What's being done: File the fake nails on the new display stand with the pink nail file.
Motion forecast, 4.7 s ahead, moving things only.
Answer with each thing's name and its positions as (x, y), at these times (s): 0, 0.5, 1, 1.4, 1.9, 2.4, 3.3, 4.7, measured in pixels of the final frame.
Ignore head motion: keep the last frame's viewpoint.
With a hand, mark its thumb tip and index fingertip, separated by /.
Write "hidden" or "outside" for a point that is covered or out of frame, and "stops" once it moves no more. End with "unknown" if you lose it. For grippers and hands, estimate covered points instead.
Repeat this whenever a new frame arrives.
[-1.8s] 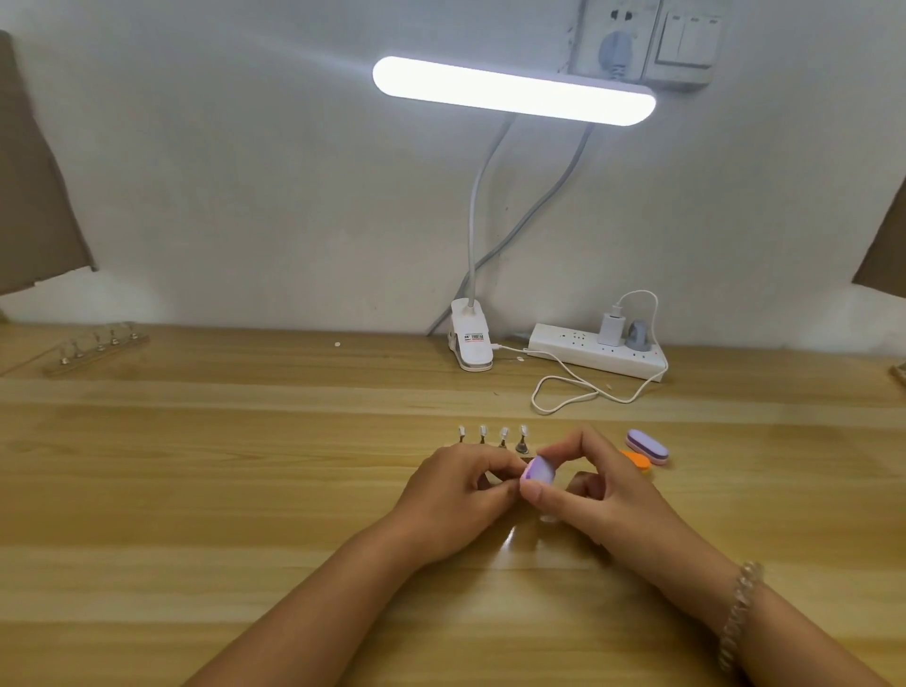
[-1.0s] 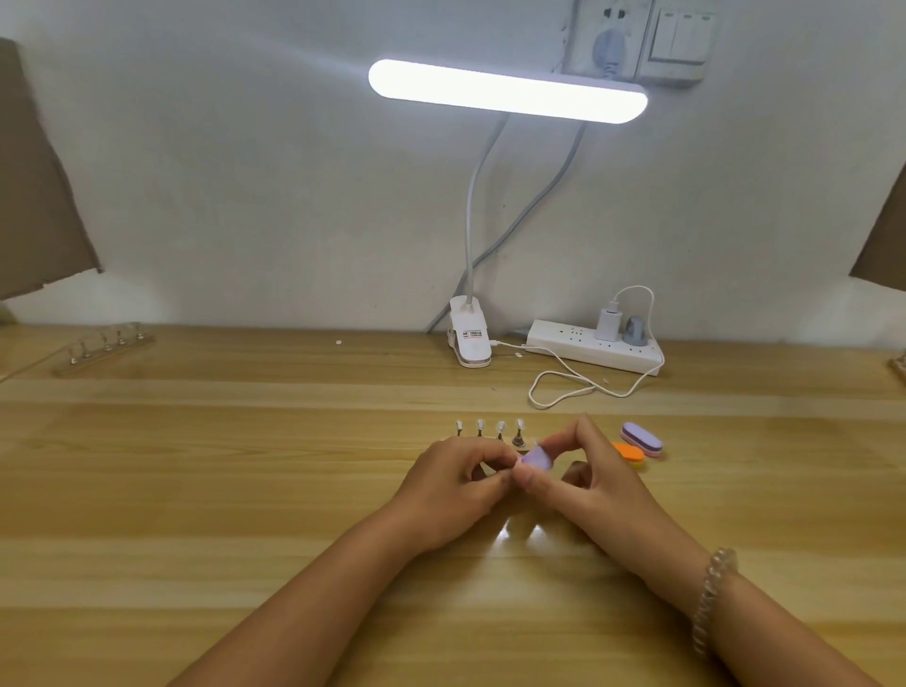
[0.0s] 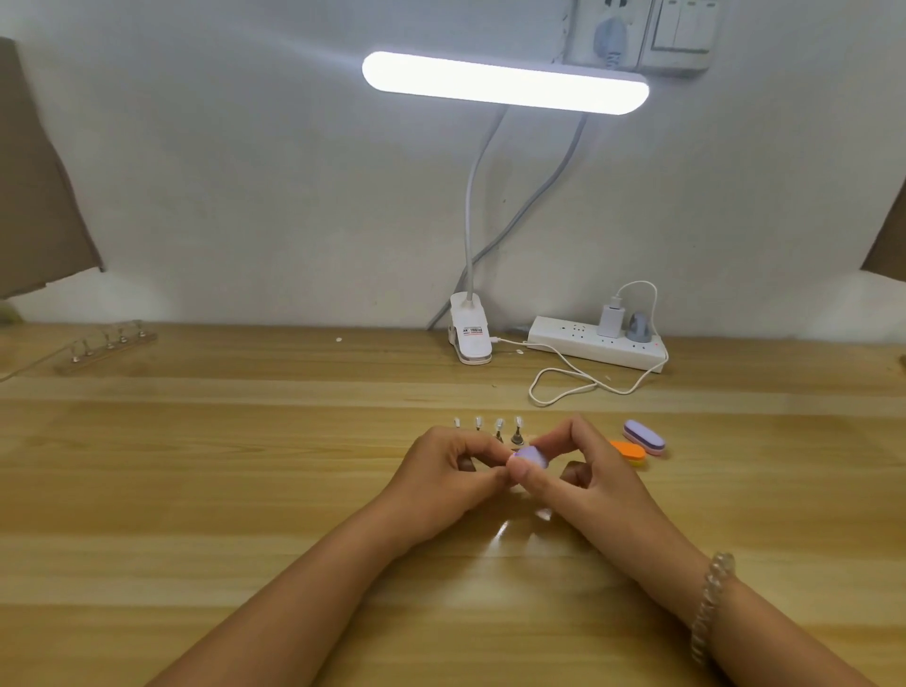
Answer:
pink and purple nail file: (529, 459) (544, 446) (532, 455) (529, 460) (539, 455) (537, 448) (539, 446) (547, 433)
right hand: (511, 462)/(533, 458) (523, 438)/(544, 440) (512, 457)/(535, 439) (511, 471)/(538, 442) (513, 458)/(544, 443) (521, 448)/(543, 439) (523, 451)/(544, 436) (528, 444)/(556, 427)

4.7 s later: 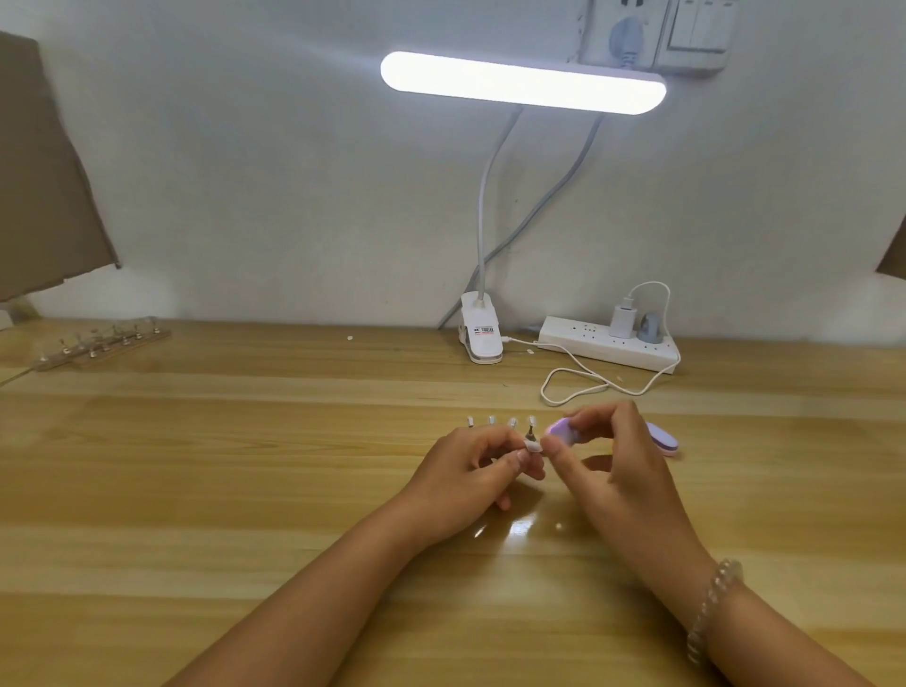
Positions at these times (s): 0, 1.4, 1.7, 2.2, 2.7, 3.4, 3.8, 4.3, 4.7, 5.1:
pink and purple nail file: (562, 432) (560, 426) (558, 435) (531, 448) (574, 425) (563, 432) (588, 426) (577, 458) (624, 443) (617, 447)
wooden nail display stand: (521, 443) (521, 443) (521, 443) (521, 443) (521, 443) (521, 443) (521, 443) (518, 450) (516, 454) (529, 469)
fake nail on metal holder: (532, 446) (530, 443) (531, 442) (531, 441) (532, 441) (533, 441) (534, 444) (535, 448) (578, 445) (574, 453)
left hand: (526, 451)/(542, 467) (522, 445)/(539, 460) (522, 446)/(537, 459) (520, 451)/(540, 461) (525, 445)/(537, 460) (524, 445)/(539, 459) (524, 446)/(539, 460) (533, 452)/(533, 440) (498, 450)/(488, 414) (511, 467)/(522, 448)
right hand: (543, 443)/(571, 426) (543, 446)/(560, 414) (536, 447)/(557, 425) (517, 465)/(531, 444) (557, 430)/(570, 421) (548, 439)/(561, 423) (584, 420)/(584, 418) (534, 460)/(545, 457) (578, 432)/(589, 437) (571, 439)/(586, 445)

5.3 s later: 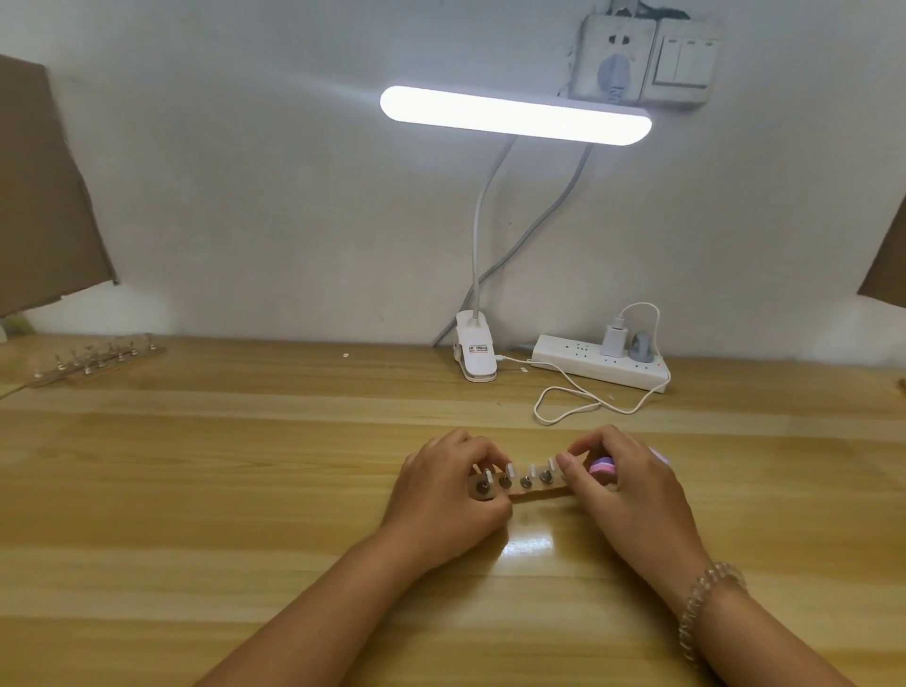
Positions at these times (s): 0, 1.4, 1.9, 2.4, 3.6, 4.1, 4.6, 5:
pink and purple nail file: (602, 469) (569, 468) (531, 465) (538, 471) (538, 474) (544, 465) (538, 465) (548, 453)
wooden nail display stand: (522, 489) (506, 463) stops
fake nail on metal holder: (562, 470) (540, 442) stops
fake nail on metal holder: (548, 472) (523, 468) (516, 472) hidden (520, 471) (520, 469) (521, 466) (528, 464)
left hand: (505, 489)/(515, 469) (523, 481)/(526, 480) (512, 475)/(529, 486) (522, 482)/(526, 500) (519, 479)/(531, 503) (518, 476)/(535, 497) stops
right hand: (559, 458)/(570, 460) (550, 467)/(541, 450) (516, 490)/(528, 463) (526, 480)/(541, 462) (519, 484)/(543, 464) (521, 471)/(547, 458) (520, 477)/(542, 461) (538, 460)/(554, 451)

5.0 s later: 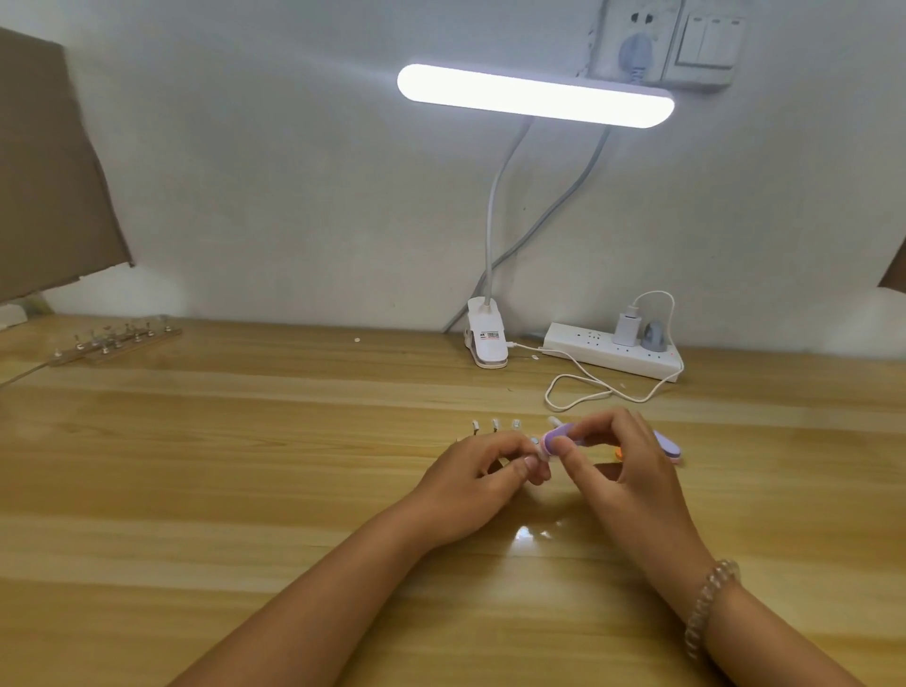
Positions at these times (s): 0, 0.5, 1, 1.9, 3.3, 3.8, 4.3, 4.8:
pink and purple nail file: (561, 438) (560, 455) (551, 445) (554, 455) (554, 453) (559, 451) (568, 438) (572, 442)
right hand: (551, 444)/(567, 435) (535, 458)/(554, 443) (543, 455)/(553, 434) (533, 468)/(565, 442) (531, 468)/(563, 436) (536, 455)/(568, 446) (540, 451)/(581, 429) (555, 434)/(580, 435)

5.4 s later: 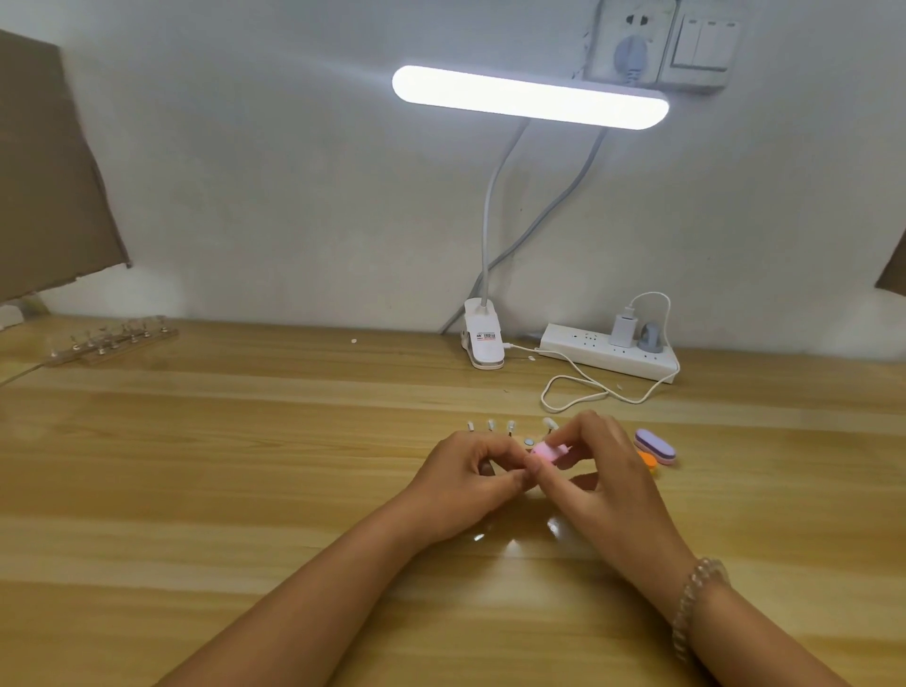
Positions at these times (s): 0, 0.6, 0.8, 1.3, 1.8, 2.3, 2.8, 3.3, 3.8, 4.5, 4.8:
pink and purple nail file: (548, 452) (554, 451) (540, 461) (554, 461) (547, 468) (544, 475) (539, 463) (543, 466) (564, 446) (577, 440) (549, 453)
right hand: (530, 462)/(553, 449) (533, 457)/(556, 448) (519, 475)/(544, 461) (562, 432)/(564, 442) (549, 443)/(543, 451) (559, 459)/(537, 449) (535, 452)/(540, 453) (523, 480)/(546, 449) (543, 455)/(577, 437) (561, 442)/(580, 436) (535, 465)/(551, 456)

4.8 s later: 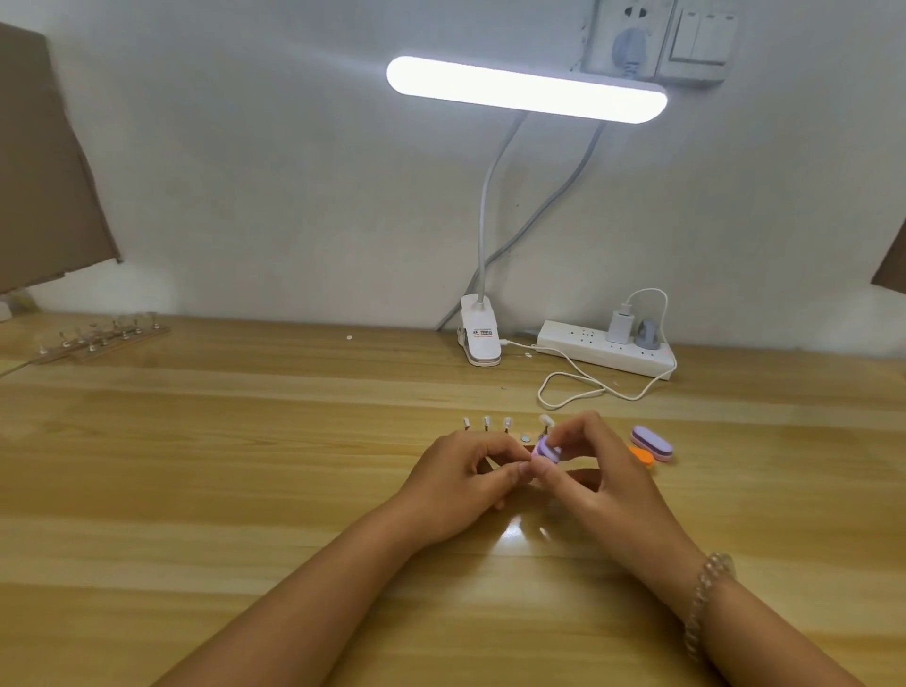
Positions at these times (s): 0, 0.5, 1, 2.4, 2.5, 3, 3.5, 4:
pink and purple nail file: (546, 450) (543, 449) (529, 461) (530, 455) (544, 453) (541, 445) (538, 447) (549, 441)
left hand: (530, 466)/(543, 470) (522, 454)/(544, 464) (516, 454)/(536, 467) (515, 458)/(535, 459) stops
right hand: (532, 463)/(548, 454) (530, 463)/(546, 453) (515, 484)/(531, 464) (518, 477)/(535, 460) (532, 467)/(550, 454) (524, 463)/(541, 451) (525, 466)/(541, 455) (534, 459)/(551, 446)

